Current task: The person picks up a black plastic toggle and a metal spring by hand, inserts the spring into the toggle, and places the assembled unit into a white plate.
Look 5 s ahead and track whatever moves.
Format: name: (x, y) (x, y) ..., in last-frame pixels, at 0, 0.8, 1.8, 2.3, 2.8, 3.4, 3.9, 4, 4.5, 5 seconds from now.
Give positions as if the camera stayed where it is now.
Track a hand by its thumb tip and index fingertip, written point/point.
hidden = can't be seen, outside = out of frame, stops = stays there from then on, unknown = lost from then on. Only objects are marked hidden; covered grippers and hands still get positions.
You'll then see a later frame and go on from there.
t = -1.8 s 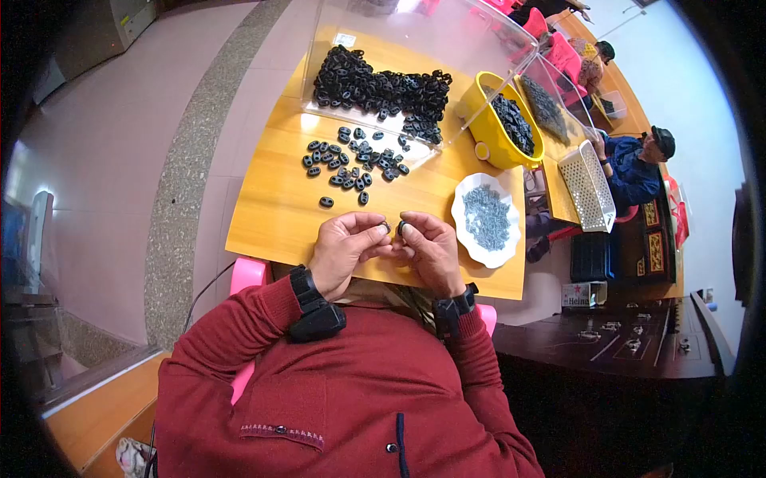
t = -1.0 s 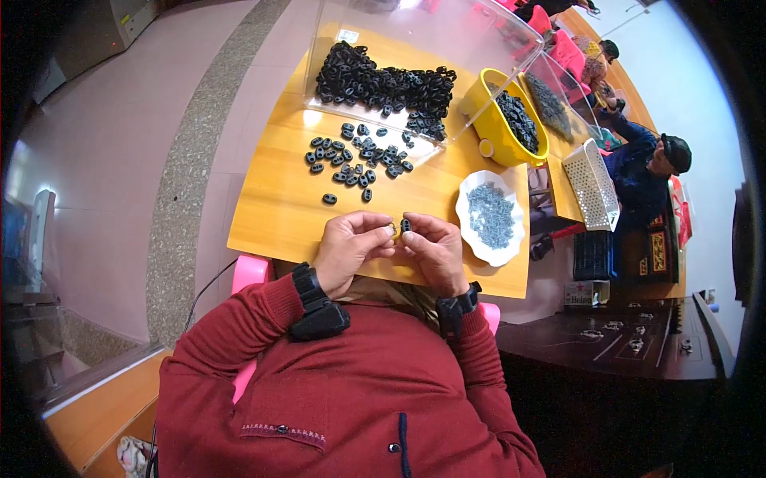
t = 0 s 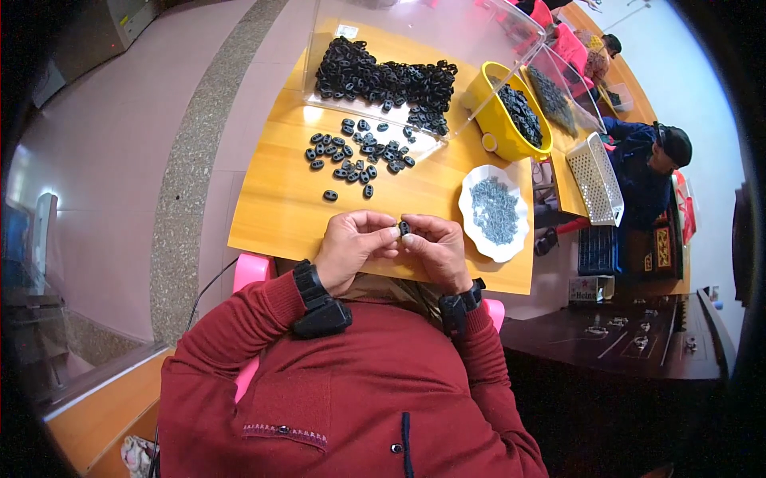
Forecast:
right hand: (408, 238)/(404, 218) (410, 236)/(403, 219) (437, 163)/(435, 160) (399, 181)/(401, 171) (405, 183)/(405, 176) (406, 232)/(401, 219) (482, 224)/(484, 220) stops

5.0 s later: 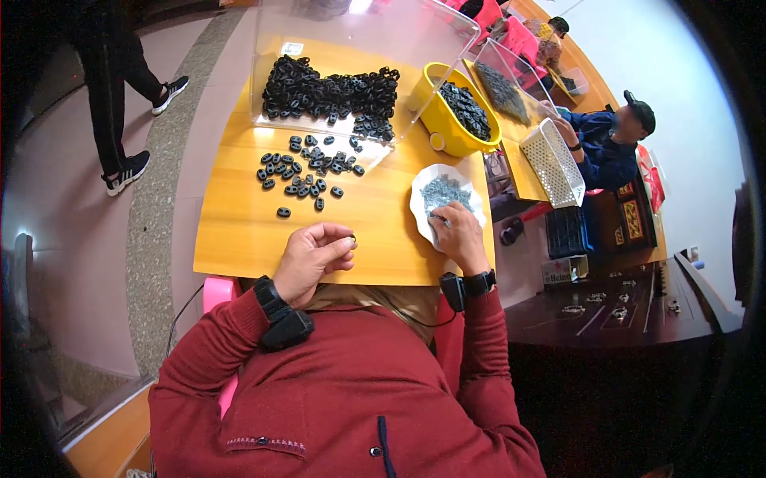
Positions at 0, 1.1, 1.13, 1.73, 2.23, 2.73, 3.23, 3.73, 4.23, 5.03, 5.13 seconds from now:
left hand: (348, 240)/(349, 235) (349, 242)/(355, 237) (350, 242)/(355, 238) (350, 246)/(355, 240) (354, 245)/(360, 244) (353, 243)/(362, 248) (348, 243)/(356, 238) (349, 243)/(353, 237) (348, 243)/(352, 235) (346, 239)/(346, 232) unknown
right hand: (437, 219)/(437, 215) (448, 213)/(452, 209) (449, 213)/(452, 209) (453, 209)/(451, 205) (374, 241)/(375, 235) (365, 247)/(364, 246) (367, 236)/(364, 238) stops

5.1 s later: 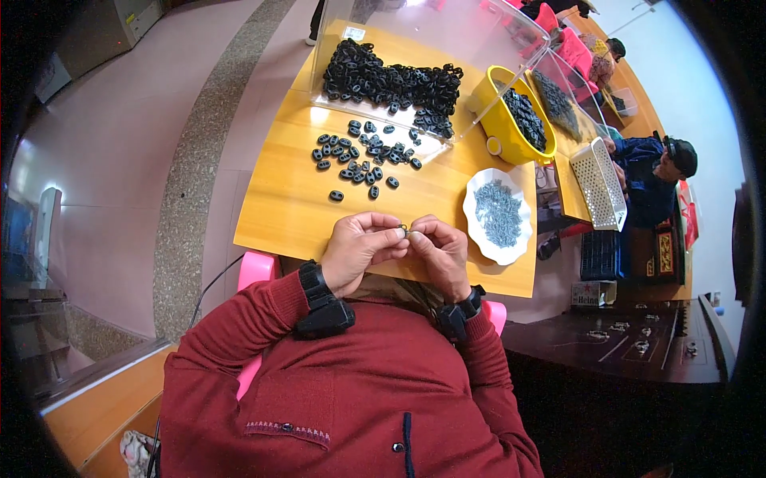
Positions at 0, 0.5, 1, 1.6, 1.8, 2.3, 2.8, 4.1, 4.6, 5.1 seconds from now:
black oval toggle housing: (393, 182) (393, 182) (393, 182) (393, 182) (392, 183) (408, 199) (396, 218) (404, 225) stops
small black toggle plunger: (405, 229) (405, 229) (403, 228) (393, 219) (393, 219) (392, 214) (389, 211) (393, 215) stops
small metal spring: (409, 231) (409, 232) (405, 227) (400, 220) (399, 220) (398, 217) hidden hidden (399, 223) (400, 224)
right hand: (415, 235)/(412, 235) (413, 236)/(411, 235) (411, 234)/(409, 236) (405, 185)/(406, 175) (399, 189)/(403, 180) (410, 208)/(411, 194) (403, 225)/(395, 218) (407, 236)/(400, 218) (409, 232)/(407, 212) (409, 232)/(407, 213)

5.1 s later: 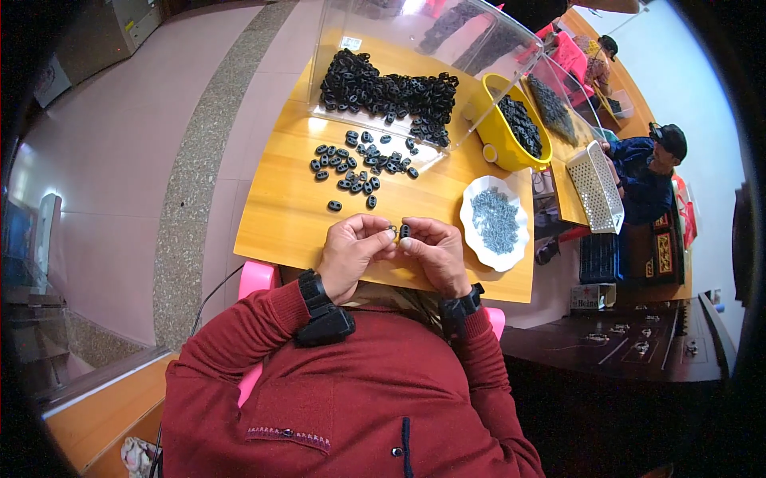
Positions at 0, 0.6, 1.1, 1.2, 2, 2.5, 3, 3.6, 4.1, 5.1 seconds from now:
black oval toggle housing: (405, 231) (405, 232) (403, 233) (404, 233) (403, 233) (402, 235) (398, 238) (400, 227) (454, 202) hidden
right hand: (406, 241)/(404, 222) (406, 243)/(404, 224) (404, 243)/(401, 225) (404, 243)/(402, 225) (404, 241)/(404, 225) (403, 243)/(402, 226) (400, 247)/(399, 233) (397, 236)/(396, 222) (456, 209)/(454, 194) (375, 208)/(380, 196)

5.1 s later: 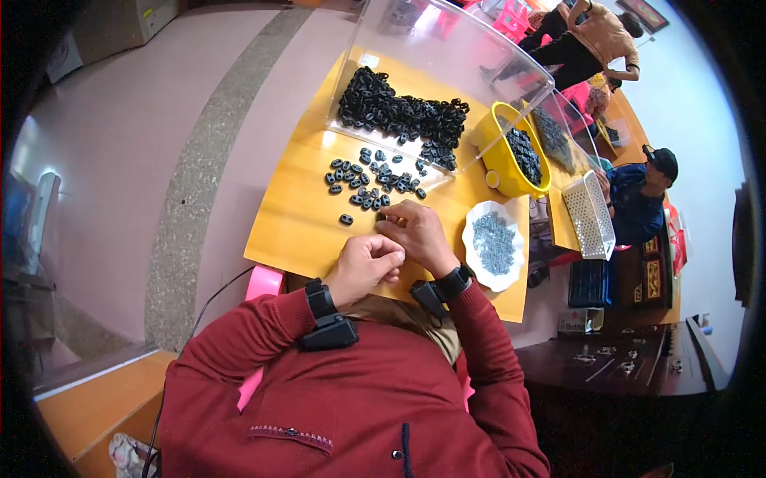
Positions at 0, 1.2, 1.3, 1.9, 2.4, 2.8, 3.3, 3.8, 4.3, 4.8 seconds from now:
left hand: (401, 254)/(403, 256) (399, 249)/(401, 251) (400, 249)/(401, 251) (392, 241)/(394, 243) stops
right hand: (384, 225)/(389, 213) (388, 204)/(385, 199) (389, 205)/(386, 199) (399, 246)/(393, 237) (480, 250)/(481, 242) (481, 248)/(481, 247) (481, 249)/(480, 251) (482, 250)/(485, 252) (490, 247)/(489, 242) (431, 252)/(426, 245)

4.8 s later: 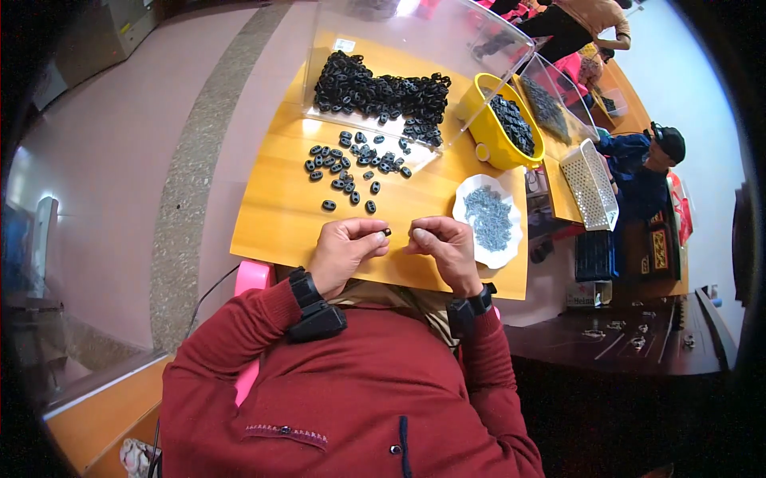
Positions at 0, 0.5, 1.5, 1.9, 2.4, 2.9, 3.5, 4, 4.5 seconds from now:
right hand: (419, 232)/(414, 225) (397, 232)/(393, 231) (399, 236)/(394, 239) (400, 237)/(396, 240) (398, 242)/(394, 244) (401, 237)/(396, 237) (401, 234)/(395, 236) (397, 235)/(393, 238) (394, 216)/(390, 212)

